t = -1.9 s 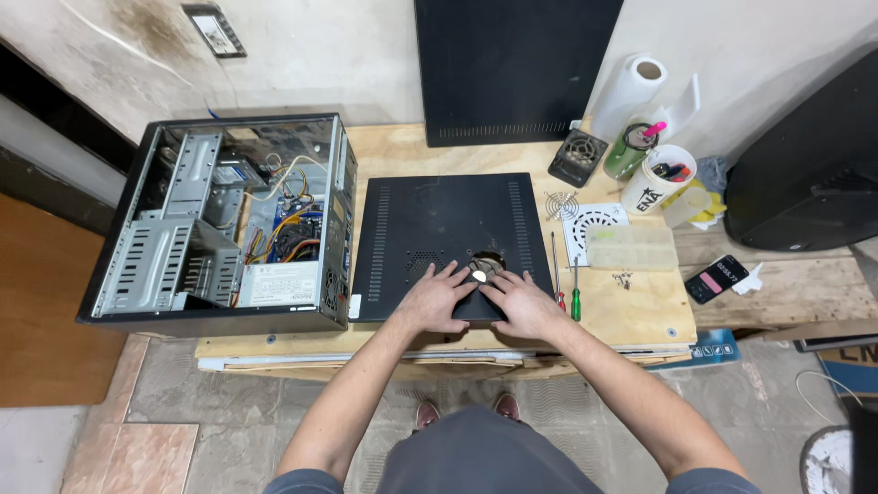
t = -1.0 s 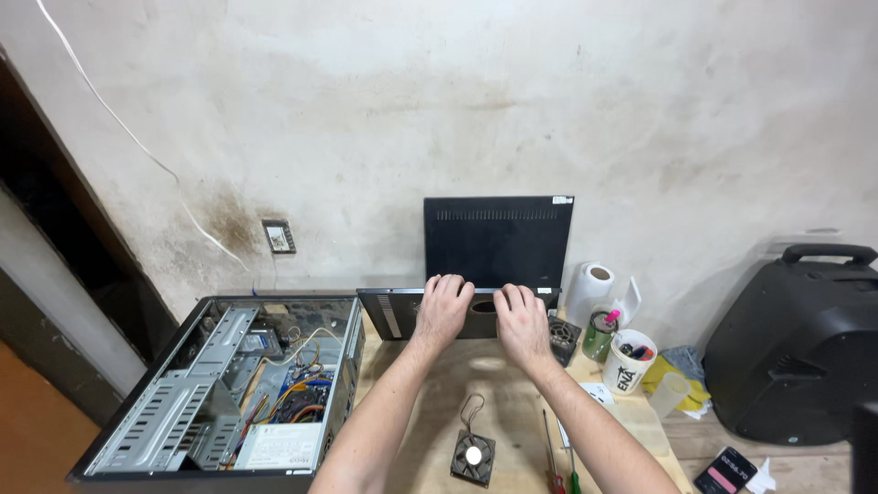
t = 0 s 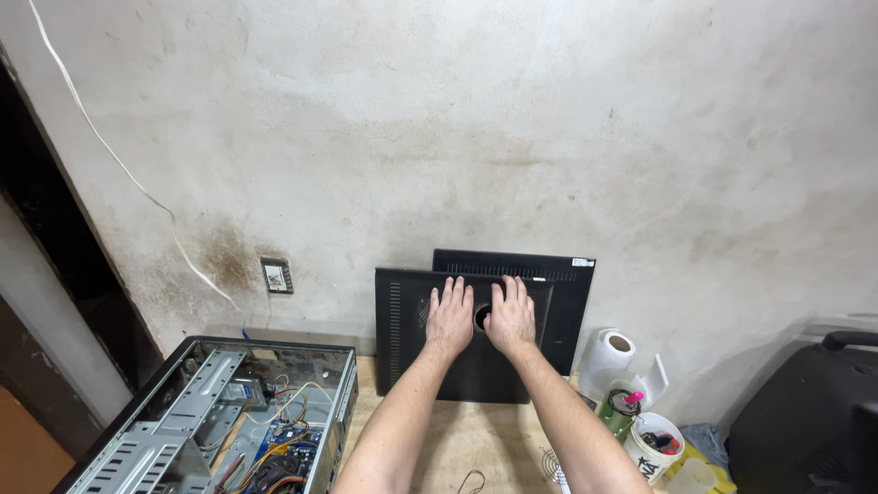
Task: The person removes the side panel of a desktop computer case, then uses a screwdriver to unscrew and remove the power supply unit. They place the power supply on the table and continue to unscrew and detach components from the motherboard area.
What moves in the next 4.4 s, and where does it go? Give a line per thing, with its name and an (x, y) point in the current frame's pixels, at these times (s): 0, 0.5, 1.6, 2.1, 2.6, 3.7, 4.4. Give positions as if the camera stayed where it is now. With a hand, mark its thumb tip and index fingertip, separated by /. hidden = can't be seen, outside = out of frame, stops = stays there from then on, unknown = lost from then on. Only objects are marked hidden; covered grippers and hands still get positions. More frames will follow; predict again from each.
small black case fan: outside outside outside (584, 424) (582, 413) stops
left hand: (464, 314)/(470, 287) (468, 406)/(472, 384) outside outside outside (451, 439)/(427, 415) (441, 413)/(429, 400)
right hand: (489, 320)/(494, 287) (492, 406)/(493, 379) outside (584, 458)/(586, 401) (576, 442)/(568, 400) (473, 447)/(491, 415) (470, 418)/(484, 405)

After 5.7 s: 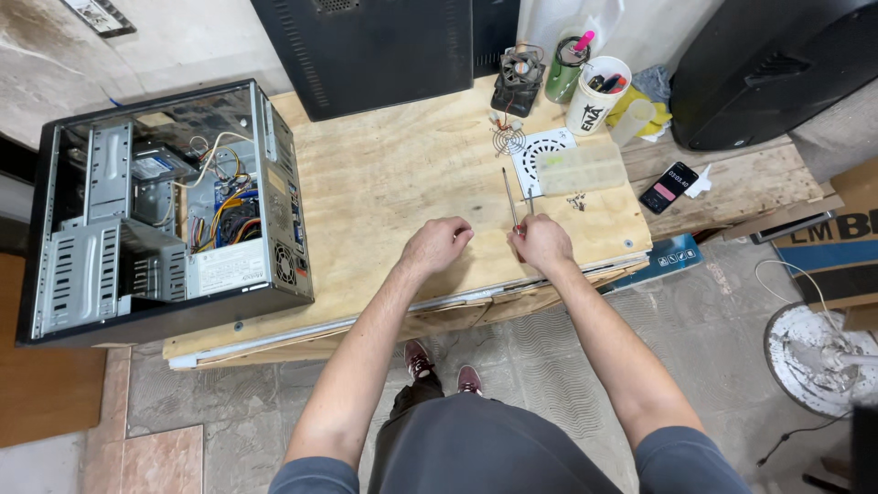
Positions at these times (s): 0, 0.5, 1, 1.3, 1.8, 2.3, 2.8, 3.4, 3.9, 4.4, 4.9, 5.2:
red-handled screwdriver: (514, 217) (460, 205) (279, 269) (214, 279) (184, 226) (205, 239) (210, 224) (214, 218) (197, 223) (226, 222) (257, 224) (263, 225)
left hand: (469, 233)/(469, 230) (424, 257)/(424, 244) (221, 256)/(225, 247) (137, 276)/(142, 272) (121, 253)/(120, 251) (148, 237)/(150, 230) (166, 219)/(169, 218) (161, 225)/(173, 219) (150, 219)/(162, 214) (173, 238)/(179, 233) (193, 207)/(204, 208) (279, 178)/(287, 179)
right hand: (513, 232)/(523, 228) (480, 226)/(485, 223) (318, 274)/(307, 265) (248, 284)/(239, 263) (197, 215)/(201, 201) (194, 242)/(188, 230) (207, 231)/(205, 219) (228, 210)/(231, 204) (198, 230)/(204, 211) (241, 211)/(248, 209) (265, 208)/(267, 214) (265, 211)/(263, 218)

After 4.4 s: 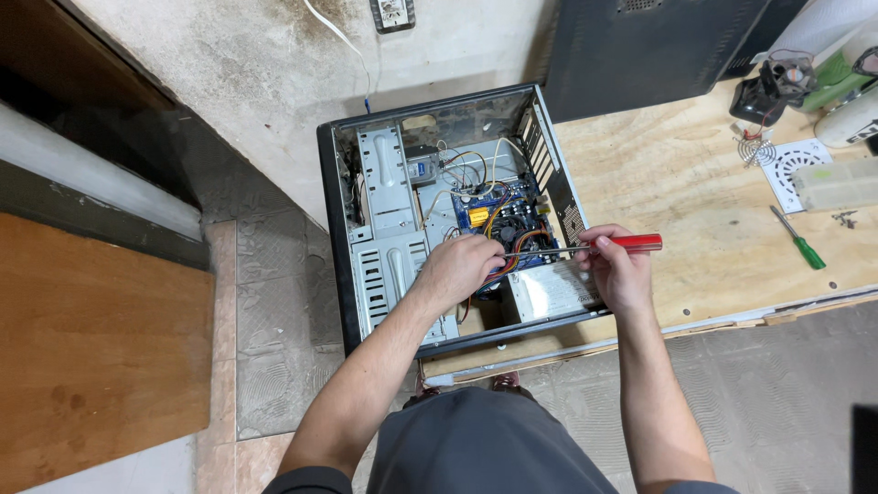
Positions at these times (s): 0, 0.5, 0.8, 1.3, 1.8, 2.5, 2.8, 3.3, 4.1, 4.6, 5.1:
red-handled screwdriver: (579, 248) (598, 249) stops
left hand: (504, 263)/(501, 256) (520, 229)/(517, 229) (536, 193)/(538, 194) (526, 188)/(519, 183) (524, 178)/(519, 177) (499, 181)/(497, 174) (482, 178)/(484, 176) (476, 181)/(477, 184) (471, 185)/(473, 184) (474, 182)/(473, 181) (483, 188)/(479, 183)
right hand: (599, 237)/(582, 233) (610, 233)/(600, 238) (606, 236)/(597, 242) stops

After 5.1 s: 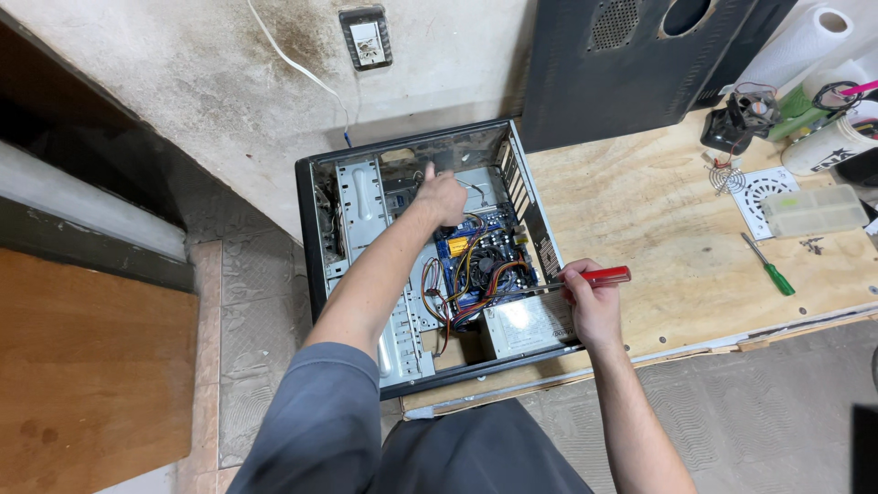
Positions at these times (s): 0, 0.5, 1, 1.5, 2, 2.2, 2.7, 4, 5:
red-handled screwdriver: (568, 284) (567, 285) (569, 283) (564, 282) (562, 282) (561, 279) (558, 282) (587, 270) (585, 280)
left hand: (456, 216)/(453, 211) (504, 237)/(503, 234) (505, 231)/(500, 234) (508, 227)/(501, 234) (510, 223)/(505, 231) (501, 209)/(497, 218) (472, 230)/(487, 234) (514, 251)/(525, 254) (519, 253)/(521, 260)
right hand: (567, 271)/(560, 275) (566, 271)/(559, 276) (565, 272)/(558, 276) (560, 271)/(553, 274) (559, 270)/(552, 273) (558, 271)/(551, 273) (558, 270)/(553, 273) (596, 256)/(593, 262) (570, 257)/(577, 275)

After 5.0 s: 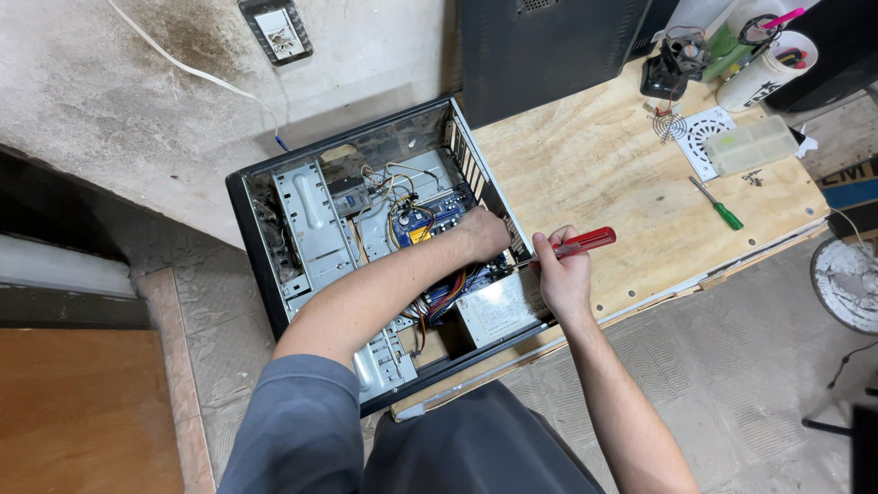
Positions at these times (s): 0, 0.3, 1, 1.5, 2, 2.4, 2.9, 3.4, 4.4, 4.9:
multicolored power cable bundle: (446, 295) (446, 295) (441, 293) (412, 271) (402, 279) (399, 287) (400, 284) (401, 277) (398, 266) (398, 266)
left hand: (486, 234)/(489, 240) (491, 241)/(490, 251) (492, 229)/(492, 239) (427, 239)/(426, 244) (431, 263)/(433, 268) (415, 325)/(418, 313) (420, 357)/(412, 338) (420, 353)/(418, 338) (445, 309)/(433, 300) (483, 268)/(485, 260)
right hand: (537, 233)/(547, 250) (539, 232)/(549, 249) (536, 235)/(546, 251) (537, 234)/(548, 249) (535, 233)/(548, 250) (535, 235)/(548, 250) (533, 235)/(547, 251) (530, 236)/(544, 252) (535, 234)/(545, 252) (568, 222)/(565, 229)

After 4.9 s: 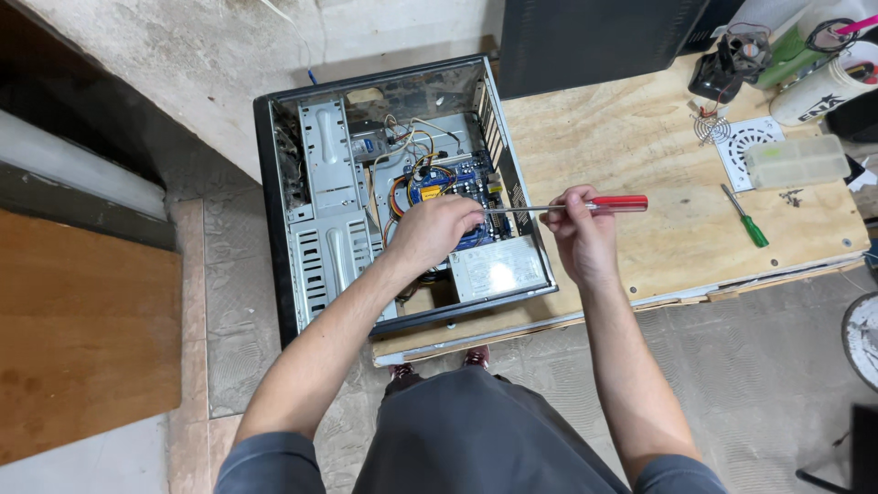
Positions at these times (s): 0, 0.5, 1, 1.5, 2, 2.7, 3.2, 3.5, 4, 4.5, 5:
red-handled screwdriver: (562, 207) (551, 239) (601, 249) (647, 201) (611, 229) (614, 249) (614, 250) (614, 249) (613, 254) (615, 255) (620, 251)
left hand: (479, 223)/(482, 217) (470, 243)/(475, 241) (525, 231)/(531, 228) (573, 207)/(579, 201) (556, 243)/(556, 234) (554, 260)/(556, 252) stops
right hand: (573, 192)/(569, 200) (619, 228)/(604, 223) (652, 238)/(629, 241) (689, 181)/(672, 187) (645, 205)/(636, 218) (652, 227)/(643, 246) (650, 228)/(640, 246) (650, 228)/(639, 248) (649, 232)/(639, 252) (654, 236)/(641, 256) (657, 244)/(646, 243)

